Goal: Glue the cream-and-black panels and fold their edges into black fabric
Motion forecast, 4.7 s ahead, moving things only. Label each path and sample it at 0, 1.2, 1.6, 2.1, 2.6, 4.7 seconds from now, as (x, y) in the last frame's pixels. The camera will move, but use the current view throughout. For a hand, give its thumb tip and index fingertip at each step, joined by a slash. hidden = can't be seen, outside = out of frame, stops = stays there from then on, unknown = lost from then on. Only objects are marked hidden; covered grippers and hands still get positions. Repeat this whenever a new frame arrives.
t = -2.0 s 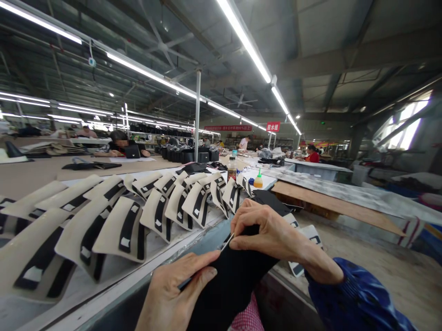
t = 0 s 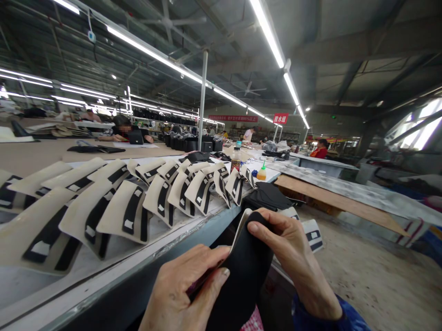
black fabric piece with cream panel attached: (245, 262) (244, 278) (241, 270) (245, 277) (248, 276) (259, 290)
left hand: (225, 269)/(241, 254) (228, 258)/(240, 258) (223, 251)/(232, 246) (228, 267)/(243, 258) (230, 270)/(250, 259) (227, 274)/(250, 258)
right hand: (246, 224)/(247, 232) (259, 251)/(266, 254) (262, 246)/(258, 233) (258, 240)/(263, 249) (253, 243)/(262, 249) (254, 257)/(260, 248)

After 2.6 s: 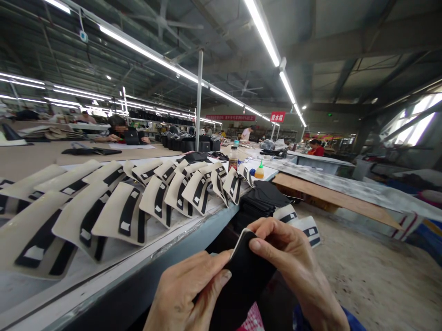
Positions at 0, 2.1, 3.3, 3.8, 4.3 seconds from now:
black fabric piece with cream panel attached: (243, 274) (253, 288) (247, 291) (245, 291) (239, 277)
left hand: (225, 269)/(245, 258) (223, 273)/(244, 256) (228, 278)/(246, 285) (225, 277)/(250, 269) (229, 258)/(243, 257)
right hand: (248, 242)/(257, 247) (249, 255)/(254, 246) (243, 275)/(244, 252) (246, 279)/(241, 271) (241, 240)/(235, 243)

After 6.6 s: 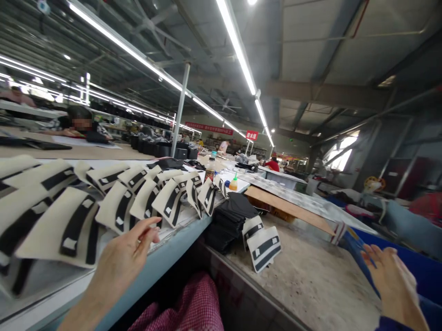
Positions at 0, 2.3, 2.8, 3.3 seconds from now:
cream panel with black stripes: hidden outside (0, 282) (175, 274)
left hand: (158, 228)/(161, 222) outside unknown

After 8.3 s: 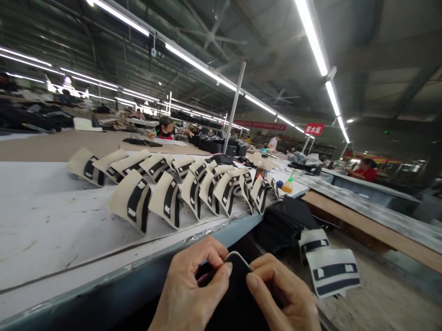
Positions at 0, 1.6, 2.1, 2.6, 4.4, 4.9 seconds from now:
cream panel with black stripes: (236, 256) hidden hidden (220, 248) (226, 263) (227, 269)
black fabric piece: (236, 299) hidden hidden (219, 279) (228, 301) (231, 305)
left hand: (226, 262)/(220, 285) (217, 189)/(224, 203) unknown

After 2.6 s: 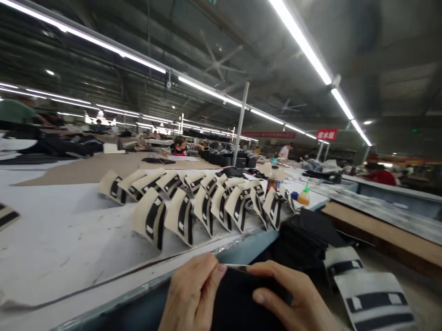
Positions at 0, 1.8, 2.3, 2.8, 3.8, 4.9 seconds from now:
cream panel with black stripes: (235, 267) (241, 283) (242, 291) (245, 279) (252, 273) (263, 260)
black fabric piece: (235, 302) (245, 327) outside (254, 321) (258, 317) (253, 291)
right hand: (257, 287)/(253, 279) (266, 283)/(273, 299) (262, 281)/(271, 299) (263, 274)/(262, 283) (270, 273)/(268, 287) (274, 284)/(268, 274)

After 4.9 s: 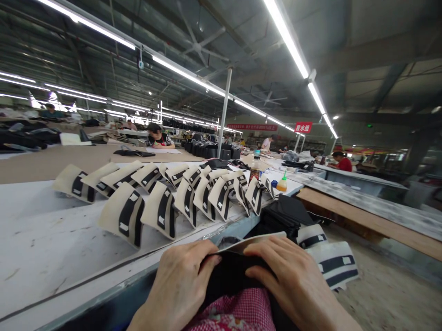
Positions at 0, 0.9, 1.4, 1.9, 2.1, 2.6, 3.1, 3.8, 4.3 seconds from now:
cream panel with black stripes: (242, 245) (241, 268) (241, 266) (245, 269) (245, 260) (252, 252) (248, 242) (257, 247) (257, 241)
black fabric piece: (231, 274) (248, 301) (250, 301) (256, 302) (256, 294) (251, 292) (241, 280) (264, 286) (264, 285)
right hand: (251, 265)/(245, 256) (253, 259)/(264, 270) (248, 255)/(259, 266) (248, 260)/(268, 270) (254, 251)/(271, 263) (255, 254)/(274, 266) (260, 262)/(263, 266) (265, 241)/(271, 248) (261, 237)/(269, 244)

